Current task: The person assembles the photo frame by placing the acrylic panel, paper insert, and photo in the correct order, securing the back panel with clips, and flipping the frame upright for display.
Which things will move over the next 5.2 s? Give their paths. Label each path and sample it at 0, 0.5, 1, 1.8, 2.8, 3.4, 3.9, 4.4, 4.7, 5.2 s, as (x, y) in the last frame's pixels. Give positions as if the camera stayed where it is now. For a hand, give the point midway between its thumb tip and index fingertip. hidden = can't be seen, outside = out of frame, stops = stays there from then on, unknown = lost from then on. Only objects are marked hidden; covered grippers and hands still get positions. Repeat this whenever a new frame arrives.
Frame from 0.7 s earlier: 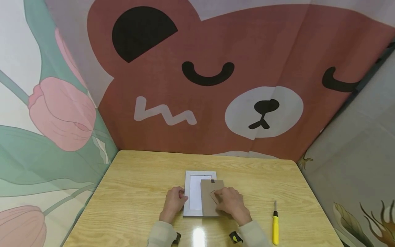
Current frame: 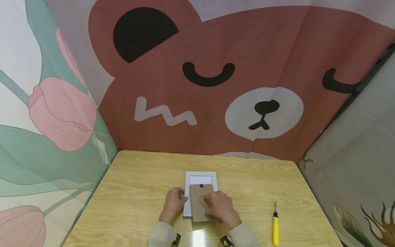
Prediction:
brown cardboard back panel with stand: (202, 202) (202, 203) (202, 201) (202, 195) stops
right hand: (207, 207) (206, 207) (206, 207) (206, 205) (206, 202) (204, 199) (204, 199) (205, 199) (207, 200) (230, 195)

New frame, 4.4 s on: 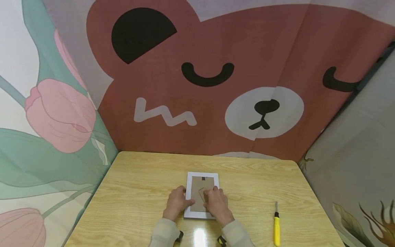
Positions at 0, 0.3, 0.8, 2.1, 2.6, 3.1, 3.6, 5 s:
yellow-handled screwdriver: (276, 223) (276, 223) (276, 223) (274, 224) (270, 210) (263, 203) (249, 196) (230, 192)
right hand: (205, 200) (208, 200) (230, 195) (276, 214) (268, 209) (262, 202) (244, 197) (227, 193)

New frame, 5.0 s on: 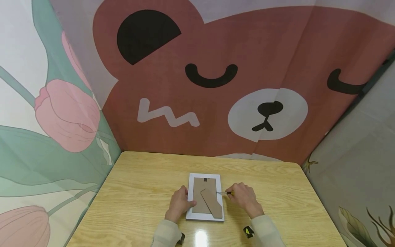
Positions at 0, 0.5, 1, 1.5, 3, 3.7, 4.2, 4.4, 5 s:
yellow-handled screwdriver: (233, 193) (232, 193) (231, 192) (230, 190) (227, 189) stops

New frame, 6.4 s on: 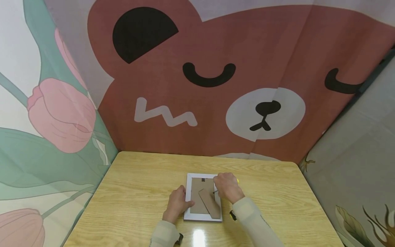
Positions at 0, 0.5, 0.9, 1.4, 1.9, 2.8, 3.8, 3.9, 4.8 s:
yellow-handled screwdriver: (225, 187) (225, 186) (225, 186) (225, 186) (224, 186) (228, 186) (222, 184) (221, 184) (227, 177)
right hand: (224, 190) (223, 189) (222, 189) (223, 188) (221, 189) (228, 188) (218, 186) (217, 186) (221, 179)

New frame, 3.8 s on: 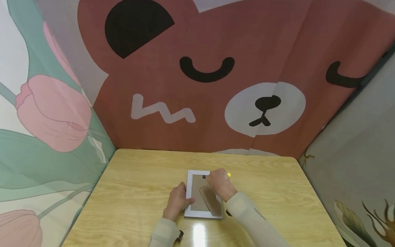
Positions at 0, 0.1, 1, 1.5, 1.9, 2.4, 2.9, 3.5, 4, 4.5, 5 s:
yellow-handled screwdriver: (222, 181) (221, 181) (226, 174) (222, 170) stops
right hand: (218, 183) (217, 183) (221, 177) (219, 174) stops

